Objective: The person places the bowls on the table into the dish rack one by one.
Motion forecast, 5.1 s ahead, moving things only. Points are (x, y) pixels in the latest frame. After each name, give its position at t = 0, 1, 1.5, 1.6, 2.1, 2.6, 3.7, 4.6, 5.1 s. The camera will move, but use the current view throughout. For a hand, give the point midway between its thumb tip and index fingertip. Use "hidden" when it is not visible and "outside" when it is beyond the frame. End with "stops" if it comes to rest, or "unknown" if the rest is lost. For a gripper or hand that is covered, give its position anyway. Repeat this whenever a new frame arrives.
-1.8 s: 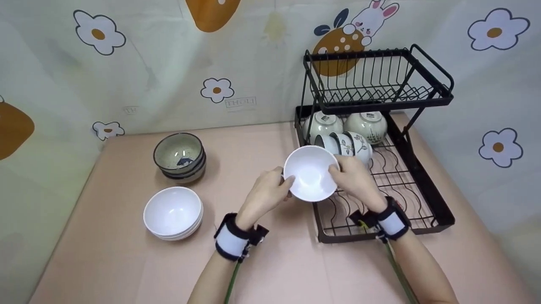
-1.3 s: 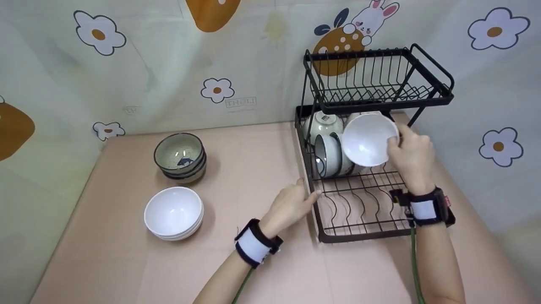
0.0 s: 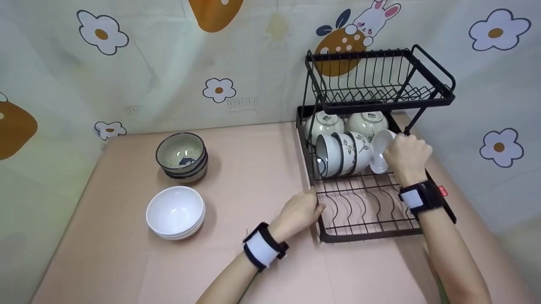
left hand: (316, 199) (316, 199) (316, 199) (316, 199) (316, 200) (316, 202) (252, 179) (148, 220) unknown

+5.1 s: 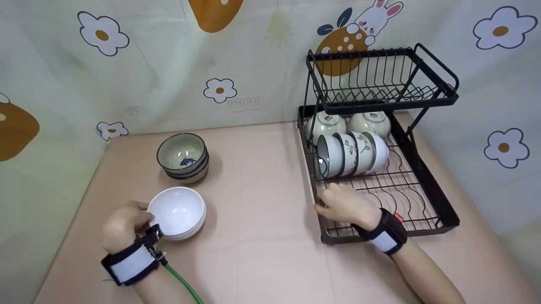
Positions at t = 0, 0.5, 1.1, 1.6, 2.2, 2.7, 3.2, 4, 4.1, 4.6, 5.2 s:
white bowl: hidden hidden (227, 185) (268, 183) (311, 183) (332, 177) (378, 153) (412, 149) (411, 149) (410, 151) (401, 153)
right hand: (317, 211) (317, 212) (316, 211) (315, 190) (323, 178) (348, 163) (399, 145) (437, 144) (436, 147) (431, 154) (422, 154)

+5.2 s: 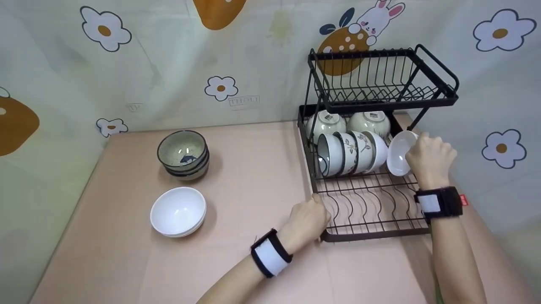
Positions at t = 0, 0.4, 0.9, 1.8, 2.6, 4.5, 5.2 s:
white bowl: (401, 153) (389, 150) (386, 149) (387, 146) (395, 150) stops
right hand: (421, 154) (404, 141) (394, 144) (393, 145) (322, 197) (318, 213) (319, 212)

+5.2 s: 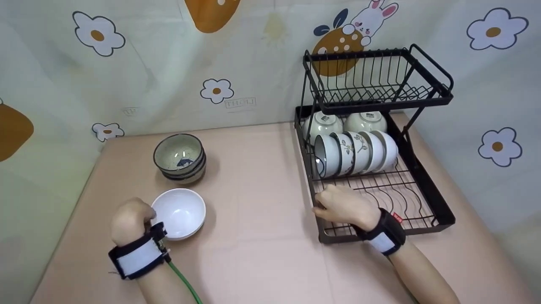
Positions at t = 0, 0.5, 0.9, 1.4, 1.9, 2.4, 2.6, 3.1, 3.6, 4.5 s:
white bowl: hidden hidden hidden (231, 180) (306, 185) (334, 179) (344, 178) (353, 192) (341, 201) (344, 204)
right hand: (316, 214) (316, 214) (316, 212) (313, 194) (318, 181) (344, 160) (354, 158) (362, 180) (344, 182) (339, 181)

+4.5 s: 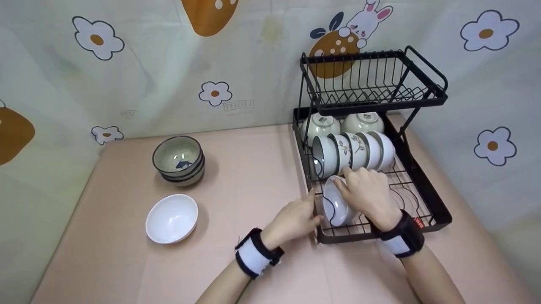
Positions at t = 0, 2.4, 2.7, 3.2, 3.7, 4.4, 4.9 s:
white bowl: (172, 219) hidden (231, 193) (292, 188) (313, 188) (366, 162) (382, 171)
right hand: (337, 181) (317, 222) (314, 214) (321, 190) (327, 181) (387, 152) (398, 155)

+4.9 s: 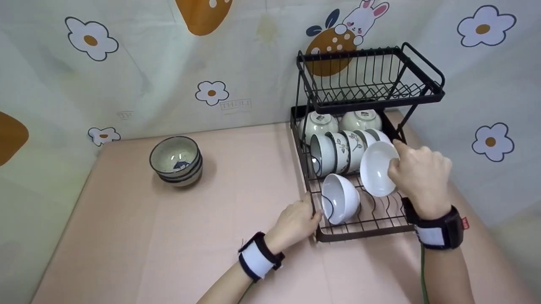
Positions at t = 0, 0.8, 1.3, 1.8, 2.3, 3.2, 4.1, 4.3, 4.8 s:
white bowl: (380, 169) (361, 189) (354, 196) (355, 198) (355, 200) (359, 190) stops
left hand: (311, 204) (310, 204) (310, 204) (311, 204) (311, 204) (275, 182) (166, 165) (159, 168) (159, 173)
right hand: (395, 152) (377, 181) (364, 185) (357, 184) (351, 179) (328, 202) (320, 229) stops

